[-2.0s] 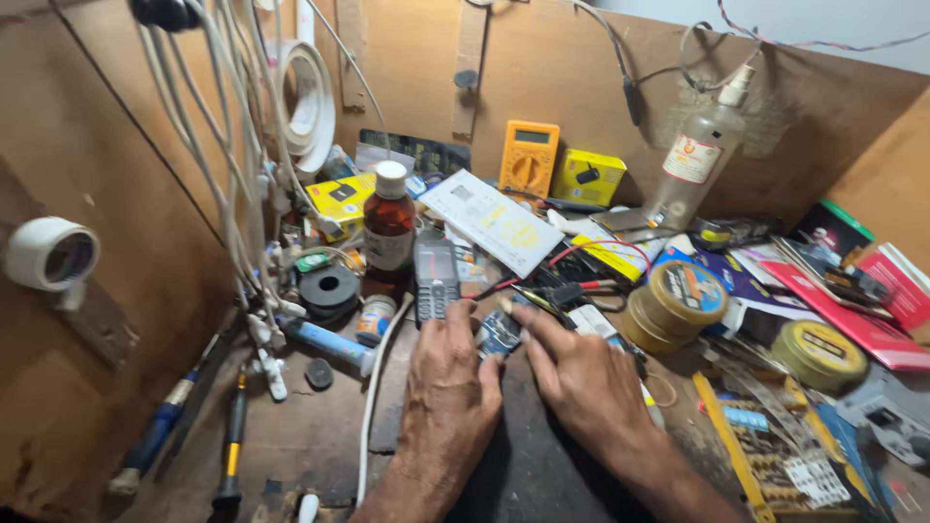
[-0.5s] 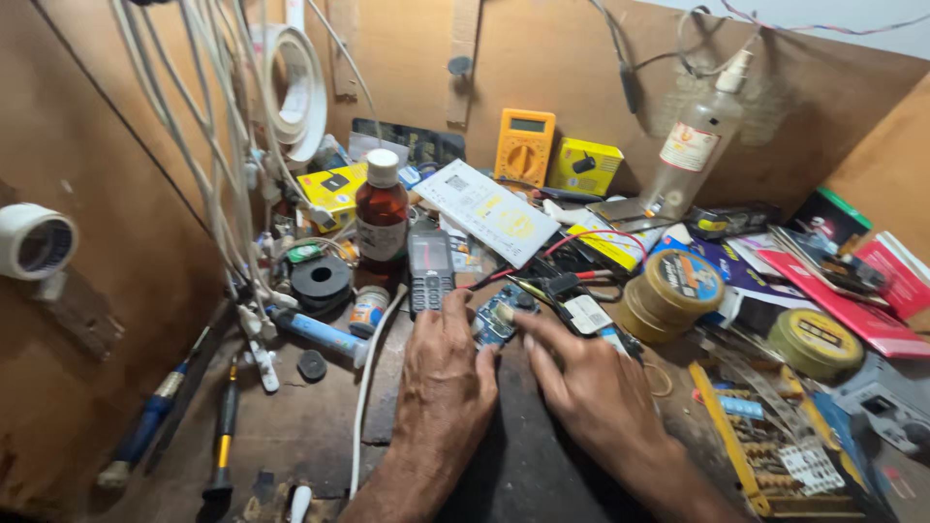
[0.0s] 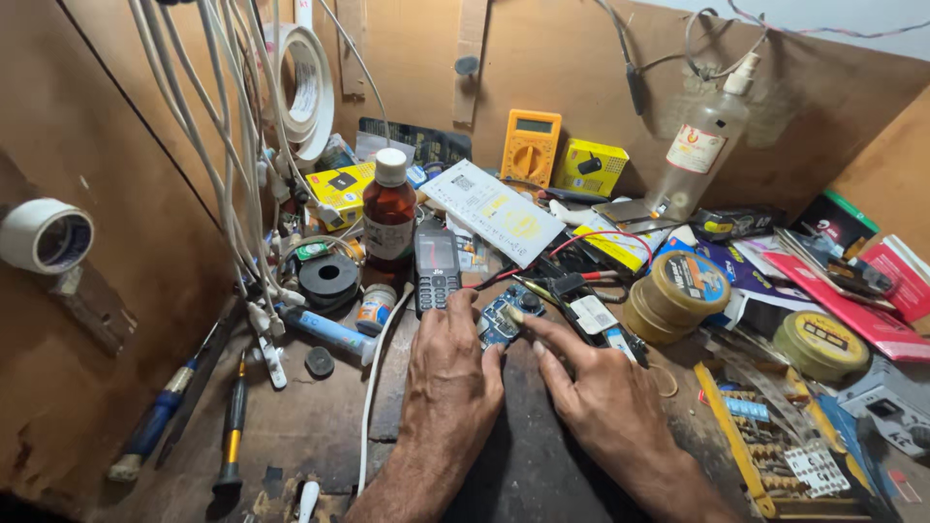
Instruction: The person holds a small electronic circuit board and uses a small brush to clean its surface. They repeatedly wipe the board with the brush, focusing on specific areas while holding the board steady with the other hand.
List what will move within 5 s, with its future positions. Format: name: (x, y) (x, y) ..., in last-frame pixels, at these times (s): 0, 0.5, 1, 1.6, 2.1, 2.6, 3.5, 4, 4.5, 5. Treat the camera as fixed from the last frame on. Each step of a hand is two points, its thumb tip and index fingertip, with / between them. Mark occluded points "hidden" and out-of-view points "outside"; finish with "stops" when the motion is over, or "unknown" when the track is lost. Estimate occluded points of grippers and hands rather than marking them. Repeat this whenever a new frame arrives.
small toothbrush-style cleaning brush: (519, 317) (505, 315) (507, 307) (499, 308) (516, 297) stops
right hand: (534, 352)/(525, 320) (519, 353)/(509, 314) (523, 342)/(509, 306) (512, 345)/(506, 309) (527, 338)/(522, 293) (530, 336)/(525, 290) (525, 349)/(514, 301) (528, 347)/(516, 300) (533, 341)/(524, 302) (535, 338)/(521, 304)

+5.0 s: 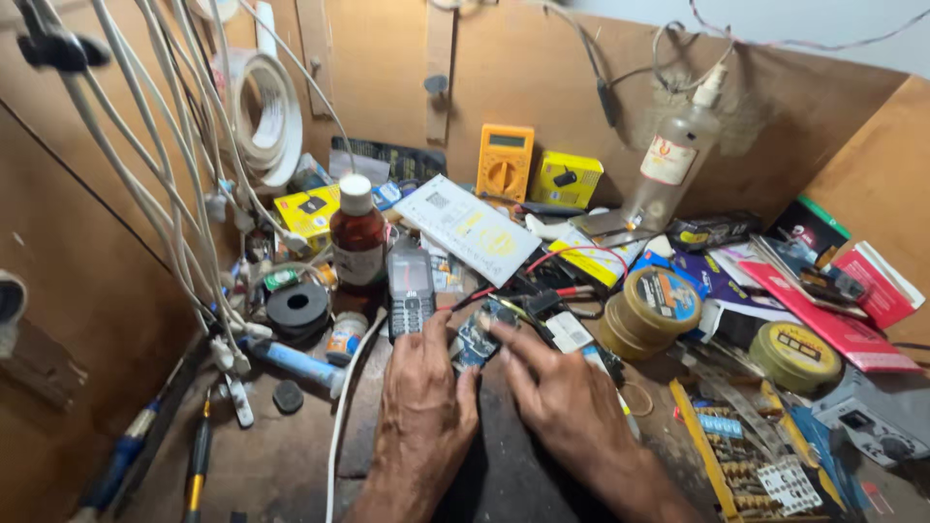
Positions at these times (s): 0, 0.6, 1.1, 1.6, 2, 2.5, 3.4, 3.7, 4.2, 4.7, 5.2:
small toothbrush-style cleaning brush: (490, 324) (474, 321) (483, 319) (487, 310) (472, 331) (470, 326) (482, 329) (483, 332) (488, 336) stops
right hand: (508, 360)/(494, 324) (491, 363)/(475, 317) (501, 366)/(488, 313) (506, 348)/(491, 308) (485, 373)/(476, 322) (487, 366)/(474, 317) (498, 375)/(485, 319) (501, 373)/(487, 328) (504, 374)/(490, 337) (507, 383)/(497, 345) (505, 383)/(495, 340)

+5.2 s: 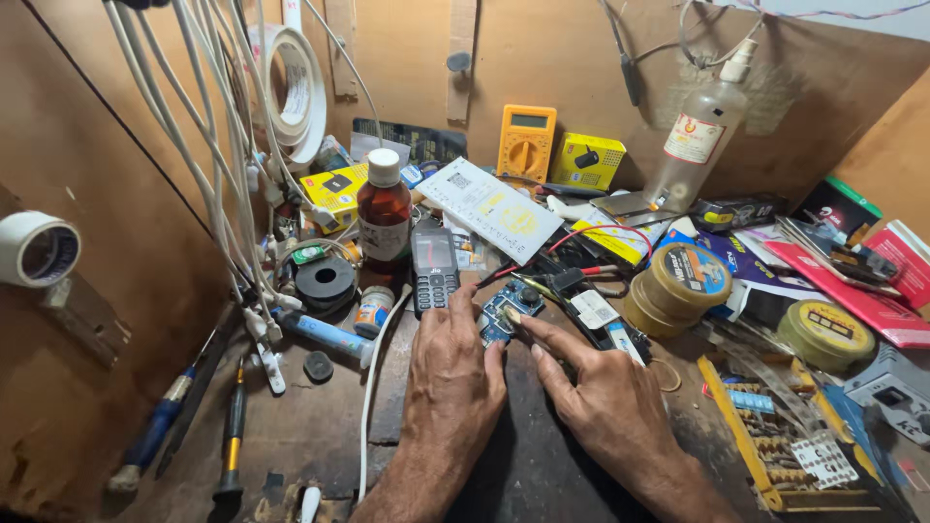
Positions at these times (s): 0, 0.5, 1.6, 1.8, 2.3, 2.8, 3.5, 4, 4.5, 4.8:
small toothbrush-style cleaning brush: (517, 317) (521, 313) (527, 315) (528, 316) (526, 314) (511, 322) (502, 298) (503, 294) (511, 328) (526, 322)
right hand: (533, 356)/(522, 316) (535, 352)/(529, 317) (541, 359)/(533, 315) (544, 359)/(532, 313) (541, 358)/(533, 317) (528, 363)/(510, 317) (514, 334)/(501, 292) (519, 331)/(507, 294) (530, 375)/(515, 324) (536, 356)/(526, 316)

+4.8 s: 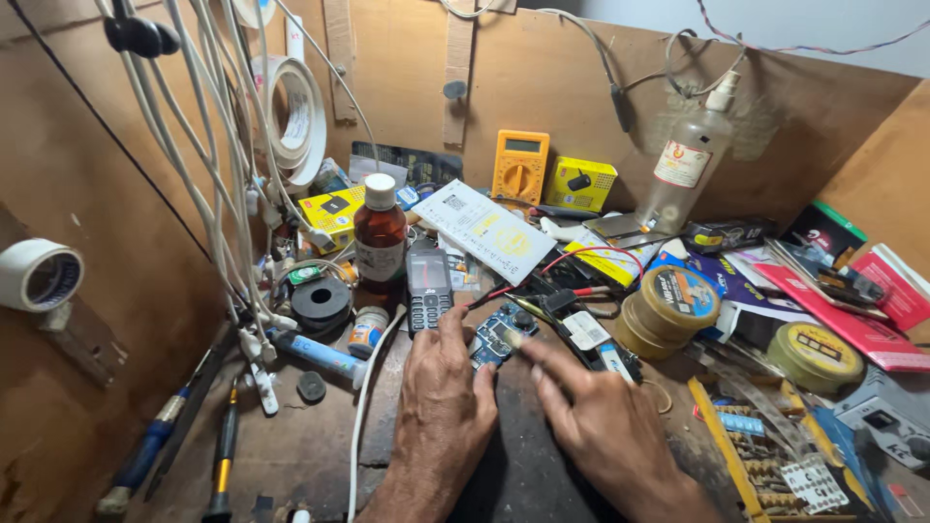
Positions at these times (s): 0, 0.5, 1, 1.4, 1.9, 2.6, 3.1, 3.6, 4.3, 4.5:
small toothbrush-style cleaning brush: (519, 343) (516, 328) (507, 314) (512, 304) (572, 303) (588, 300) (572, 301) (574, 300) (523, 256) (514, 270)
left hand: (483, 368)/(458, 305) (485, 367)/(457, 304) (485, 371)/(456, 306) (485, 370)/(457, 308) (509, 356)/(478, 309) (514, 325)/(501, 321) (496, 316)/(498, 297) (493, 326)/(493, 305) (506, 331)/(507, 304) (501, 333)/(505, 302)
right hand: (528, 377)/(518, 336) (528, 366)/(525, 334) (522, 347)/(510, 312) (527, 343)/(515, 305) (567, 319)/(575, 302) (584, 317)/(591, 305) (572, 320)/(571, 318) (570, 319)/(569, 322) (506, 279)/(504, 259) (502, 295)/(497, 267)

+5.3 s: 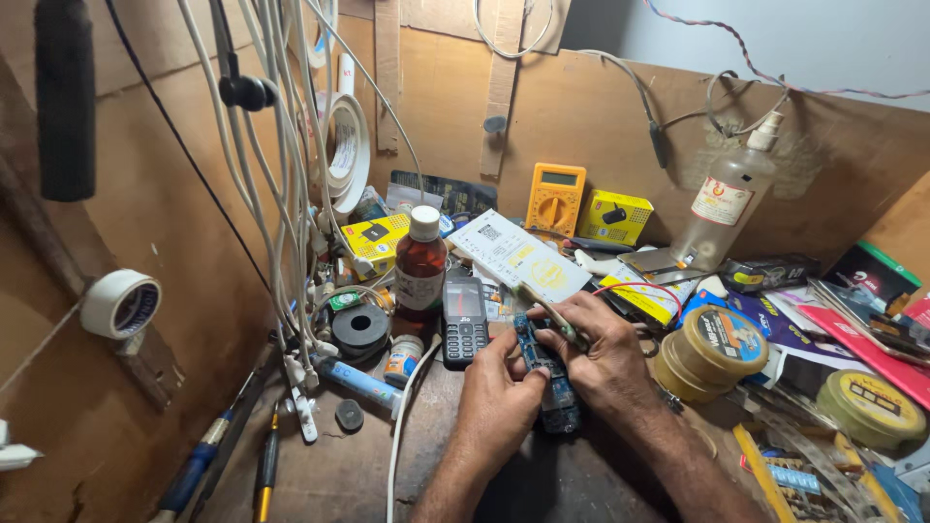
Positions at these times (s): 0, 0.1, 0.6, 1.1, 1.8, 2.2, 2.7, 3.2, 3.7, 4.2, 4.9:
small toothbrush-style cleaning brush: (555, 318) (555, 313) (560, 316) (552, 317) (598, 308) (605, 325) (605, 333) (611, 332) (585, 296) (602, 303) (623, 310)
left hand: (544, 369)/(545, 330) (544, 371)/(545, 328) (543, 371)/(540, 331) (543, 371)/(542, 333) (545, 371)/(542, 336) (541, 361)/(533, 331) (543, 369)/(539, 335) (547, 365)/(543, 325) (552, 370)/(547, 323) (552, 372)/(549, 332) (520, 345)/(525, 337)
right hand: (539, 339)/(534, 314) (541, 334)/(534, 308) (546, 338)/(539, 310) (545, 337)/(538, 315) (571, 323)/(570, 301) (575, 336)/(575, 328) (575, 346)/(571, 342) (579, 339)/(574, 334) (544, 314)/(545, 334) (569, 310)/(563, 336) (584, 324)/(576, 353)

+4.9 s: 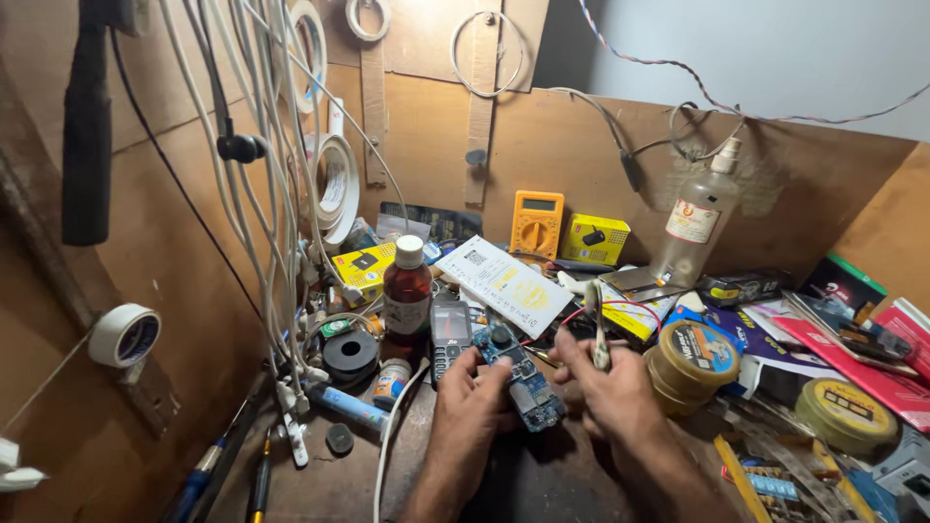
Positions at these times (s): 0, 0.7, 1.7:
small blue circuit board: (519, 378) (519, 370) (492, 357)
small toothbrush-style cleaning brush: (599, 327) (600, 343) (545, 383)
left hand: (502, 364)/(507, 357) (490, 353)/(499, 348) (505, 367)/(497, 327)
right hand: (562, 341)/(558, 370) (556, 380)/(546, 376) (532, 388)/(532, 371)

